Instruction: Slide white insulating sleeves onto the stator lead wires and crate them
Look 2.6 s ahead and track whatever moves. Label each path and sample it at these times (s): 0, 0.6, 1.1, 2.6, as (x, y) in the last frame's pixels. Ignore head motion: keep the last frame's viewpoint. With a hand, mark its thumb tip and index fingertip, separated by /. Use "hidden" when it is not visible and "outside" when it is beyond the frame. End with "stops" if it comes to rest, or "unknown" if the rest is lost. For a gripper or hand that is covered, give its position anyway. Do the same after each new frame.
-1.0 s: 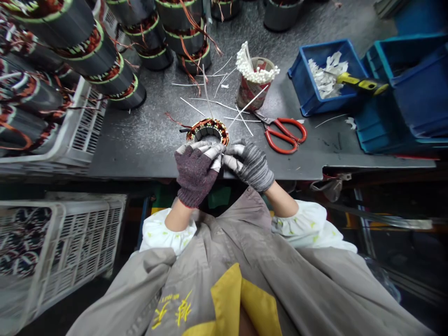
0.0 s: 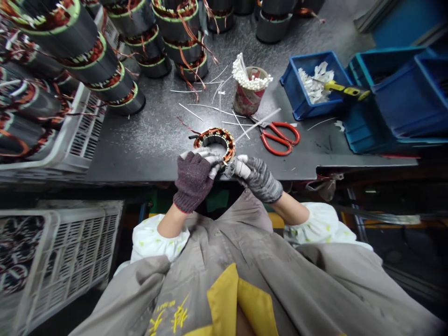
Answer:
copper-wound stator: (215, 149) (225, 154) (221, 147) (217, 144)
red-handled scissors: (275, 134) (272, 135) (282, 152) (250, 161)
thin white sleeve: (225, 165) (233, 141) (217, 132) (217, 153)
left hand: (216, 165)/(218, 160) (227, 166)/(222, 167) (217, 159)/(216, 158) (197, 152)/(203, 150)
right hand: (226, 158)/(221, 167) (262, 132)/(281, 132) (274, 159)/(276, 147) (248, 173)/(259, 155)

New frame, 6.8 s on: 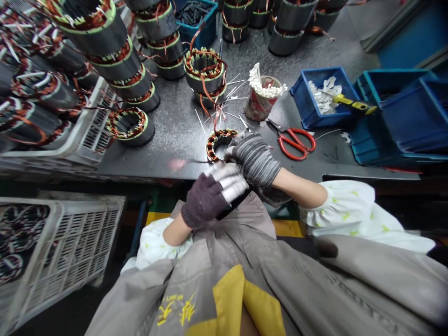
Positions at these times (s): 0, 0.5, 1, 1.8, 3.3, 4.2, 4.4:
thin white sleeve: hidden hidden (296, 87) (238, 161) (235, 162) hidden hidden
left hand: (231, 188)/(242, 180) (228, 166)/(232, 160) (231, 163)/(234, 153) (232, 156)/(230, 148) (229, 168)/(230, 159) (226, 171)/(225, 167) (230, 173)/(233, 168)
right hand: (225, 167)/(227, 160) (283, 94)/(283, 93) (322, 74)/(319, 83) (242, 163)/(240, 164) (241, 164)/(238, 167) (240, 162)/(237, 166) (234, 155)/(232, 154)

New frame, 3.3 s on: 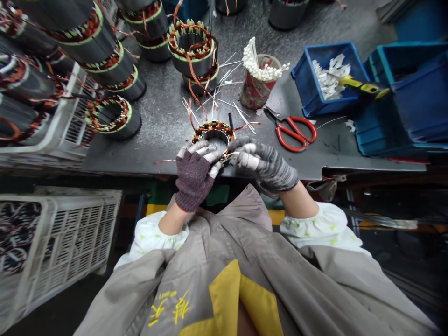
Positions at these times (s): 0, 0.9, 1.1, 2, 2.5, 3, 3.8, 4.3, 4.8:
thin white sleeve: hidden hidden hidden (291, 73) (248, 136) (267, 135) (228, 161) (226, 157) (225, 152)
left hand: (220, 162)/(221, 153) (217, 166)/(215, 161) (221, 168)/(225, 162) (217, 158)/(221, 148) (218, 156)/(220, 150) (218, 156)/(220, 151) (218, 154)/(220, 151) (221, 150)/(222, 145) (222, 156)/(225, 146)
right hand: (230, 159)/(228, 161) (231, 156)/(228, 159) (225, 148)/(223, 147) (333, 52)/(328, 56) (251, 161)/(245, 158) (260, 154)/(253, 151) (240, 179)/(232, 185) (230, 152)/(233, 151) (224, 155)/(224, 155)

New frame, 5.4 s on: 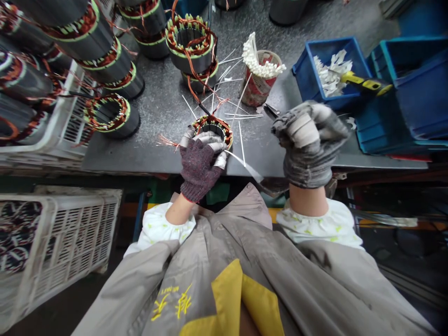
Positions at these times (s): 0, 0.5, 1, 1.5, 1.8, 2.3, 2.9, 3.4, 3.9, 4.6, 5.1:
thin white sleeve: (240, 161) (241, 146) (242, 130) (243, 112) (251, 113) (252, 106) (253, 103) (251, 104) (252, 103) (252, 100) (249, 105)
thin white sleeve: (242, 142) (242, 142) (242, 142) (242, 142) (252, 150) (258, 160) (236, 168) (240, 171) (223, 161) (219, 155) (226, 155)
left hand: (223, 154)/(224, 148) (224, 154)/(220, 152) (202, 161)/(206, 154) (216, 161)/(218, 154) (217, 159)/(218, 152) (213, 159)/(218, 151) (215, 156)/(218, 146) (214, 158)/(217, 150) (216, 157)/(219, 146) (214, 156)/(215, 143) (217, 153)/(219, 146)
right hand: (267, 127)/(250, 141) (210, 130)/(215, 144) (216, 150)/(212, 152) (246, 179)/(237, 164) (250, 176)/(242, 172) (260, 195)/(243, 192) (242, 189)/(228, 189) (247, 197)/(235, 198) (228, 176)/(217, 175) (217, 159)/(220, 164) (230, 159)/(227, 158)

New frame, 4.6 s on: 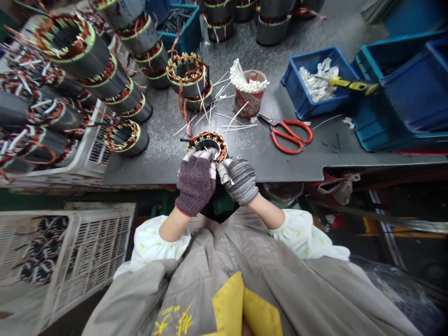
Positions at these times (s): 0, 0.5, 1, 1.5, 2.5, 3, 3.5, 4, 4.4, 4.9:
copper-wound stator: (208, 150) (207, 152) (207, 152) (209, 154) (222, 157) (218, 152) (216, 150) (217, 150) (214, 150) (211, 152)
red-handled scissors: (288, 134) (288, 134) (288, 134) (288, 134) (288, 134) (295, 137) (304, 140) (252, 162) (252, 152) (246, 164)
thin white sleeve: (238, 114) (235, 119) (237, 126) (237, 129) (270, 132) (260, 138) (252, 138) (253, 137) (283, 122) (283, 122)
thin white sleeve: (216, 164) (220, 164) (220, 162) (226, 149) (239, 120) (207, 129) (215, 143) (213, 145) (212, 147) (213, 153)
left hand: (213, 165)/(213, 154) (215, 162)/(216, 156) (216, 171)/(218, 161) (217, 171)/(218, 164) (227, 178)/(226, 174) (208, 168)/(208, 156) (214, 163)/(215, 163) (214, 164)/(215, 162) (214, 164)/(213, 163) (195, 156)/(202, 151)

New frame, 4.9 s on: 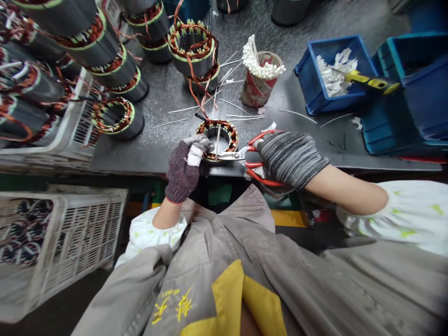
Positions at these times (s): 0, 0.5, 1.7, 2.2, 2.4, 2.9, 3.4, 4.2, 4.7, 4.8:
copper-wound stator: (216, 141) (216, 140) (91, 101) stops
copper-wound stator: (192, 49) (192, 49) (192, 49) (188, 68) (215, 141) (231, 147) (227, 145) (222, 138) stops
red-handled scissors: (253, 157) (293, 128) (305, 119) stops
thin white sleeve: hidden hidden hidden hidden hidden hidden hidden hidden (301, 70) (271, 110)
left hand: (198, 144)/(205, 139) (232, 162)/(232, 142) (152, 73)/(140, 46) (198, 74)/(187, 74) (227, 158)/(219, 151) (222, 175)/(238, 167) (223, 177)/(226, 172) (223, 157)/(228, 150) (227, 157)/(230, 148) (226, 157)/(230, 146)
right hand: (252, 171)/(258, 151) (284, 130)/(298, 127) (253, 151)/(254, 143) (255, 148)/(254, 139) (244, 154)/(241, 138) (276, 127)/(289, 109) (226, 164)/(230, 161) (272, 79)/(270, 86) (336, 43)/(321, 51) (305, 98)/(305, 92)

